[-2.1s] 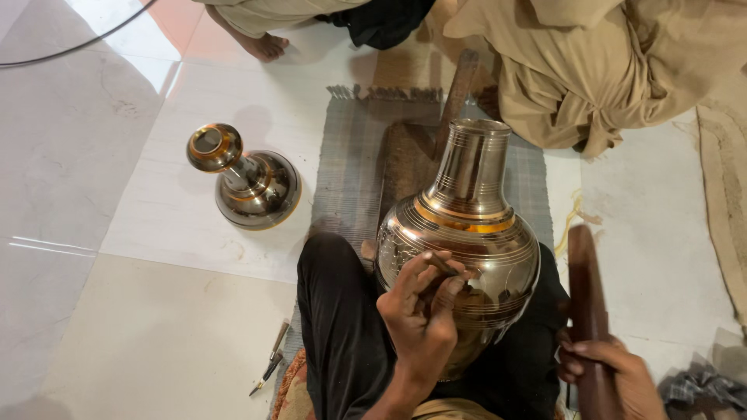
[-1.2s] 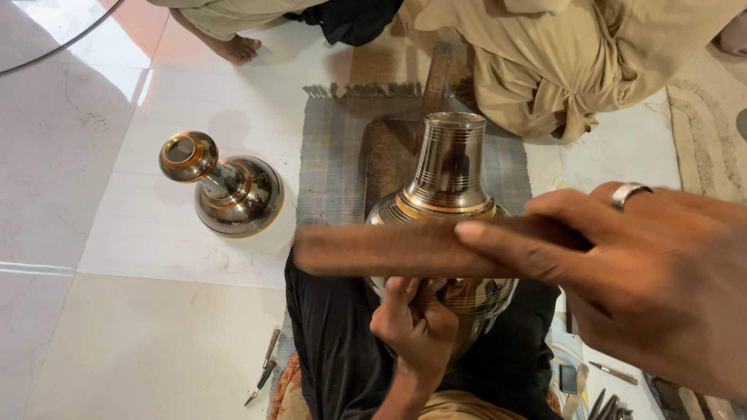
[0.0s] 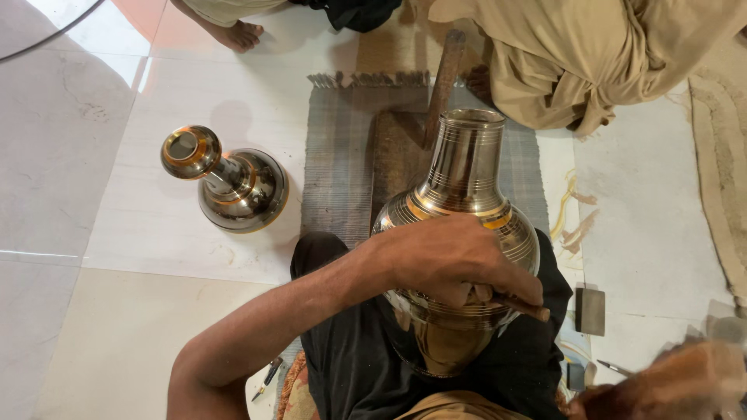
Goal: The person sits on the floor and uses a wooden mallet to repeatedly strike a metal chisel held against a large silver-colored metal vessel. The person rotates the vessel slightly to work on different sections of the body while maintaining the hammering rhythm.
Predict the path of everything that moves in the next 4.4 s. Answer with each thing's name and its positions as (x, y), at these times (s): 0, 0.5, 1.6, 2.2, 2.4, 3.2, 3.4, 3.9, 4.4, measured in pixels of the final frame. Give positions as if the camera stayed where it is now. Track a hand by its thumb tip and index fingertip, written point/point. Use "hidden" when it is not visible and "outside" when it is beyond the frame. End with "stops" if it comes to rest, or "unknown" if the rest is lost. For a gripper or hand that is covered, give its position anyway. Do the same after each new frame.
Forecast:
wooden mallet: (665, 383) (601, 278) (596, 353) (594, 315) (565, 295) (555, 242) (540, 243) (512, 233) (450, 236)
small metal chisel: (514, 303) (477, 265) (511, 283) (500, 271) (486, 264) (464, 262) (460, 265) (439, 278) (445, 279)
left hand: (477, 290)/(539, 300) (441, 280)/(476, 257) (467, 272)/(530, 277) (449, 274)/(510, 262) (456, 271)/(497, 256) (439, 275)/(464, 242) (431, 279)/(452, 250) (427, 278)/(431, 258) (425, 294)/(431, 269)
right hand: (628, 334)/(611, 263) (633, 336)/(613, 263) (543, 365)/(575, 323) (587, 361)/(614, 311) (593, 348)/(608, 289) (608, 302)/(576, 227) (615, 300)/(562, 233) (609, 273)/(537, 220) (570, 264)/(479, 231)

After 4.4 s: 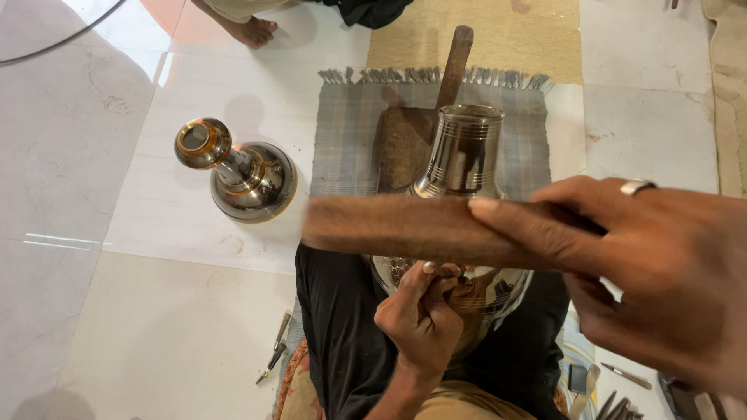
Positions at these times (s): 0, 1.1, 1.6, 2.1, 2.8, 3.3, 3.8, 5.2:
wooden mallet: (449, 229) (593, 331) (553, 333) (574, 337) (568, 252) (449, 262) (521, 230) (548, 265)
small metal chisel: (447, 273) (490, 285) (500, 278) (498, 288) (460, 269) (417, 305) (422, 261) (466, 269)
left hand: (426, 287)/(433, 263) (455, 289)/(519, 274) (459, 278)/(527, 274) (461, 285)/(521, 284) (432, 271)/(456, 251) (423, 288)/(413, 274) (435, 267)/(426, 252) (448, 269)/(482, 252)
right hand: (573, 260)/(478, 224) (618, 373)/(647, 328) (560, 375)/(588, 337) (585, 375)/(614, 334) (646, 315)/(598, 243) (553, 262)/(463, 243) (610, 275)/(518, 215) (623, 322)/(600, 251)

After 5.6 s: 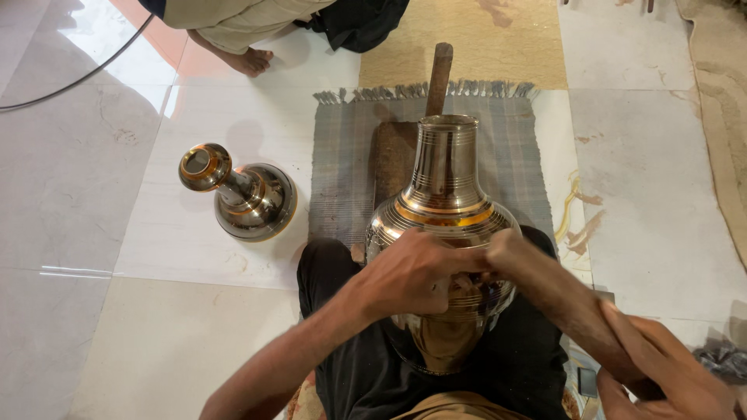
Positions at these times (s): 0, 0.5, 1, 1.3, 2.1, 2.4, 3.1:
wooden mallet: (570, 308) (562, 359) (611, 366) (563, 345) (554, 312) (568, 334) (510, 224)
small metal chisel: (481, 273) (496, 308) (503, 297) (494, 292) (469, 270) (478, 285) (440, 273)
left hand: (444, 282)/(494, 266) (460, 292)/(516, 294) (466, 281)/(523, 292) (457, 289)/(517, 287) (433, 271)/(484, 258) (438, 280)/(493, 273) (418, 265)/(435, 252)
right hand: (608, 369)/(618, 308) (552, 375)/(585, 333) (551, 370)/(588, 329) (563, 372)/(599, 329) (568, 369)/(578, 312) (585, 370)/(589, 312) (604, 267)/(531, 202)

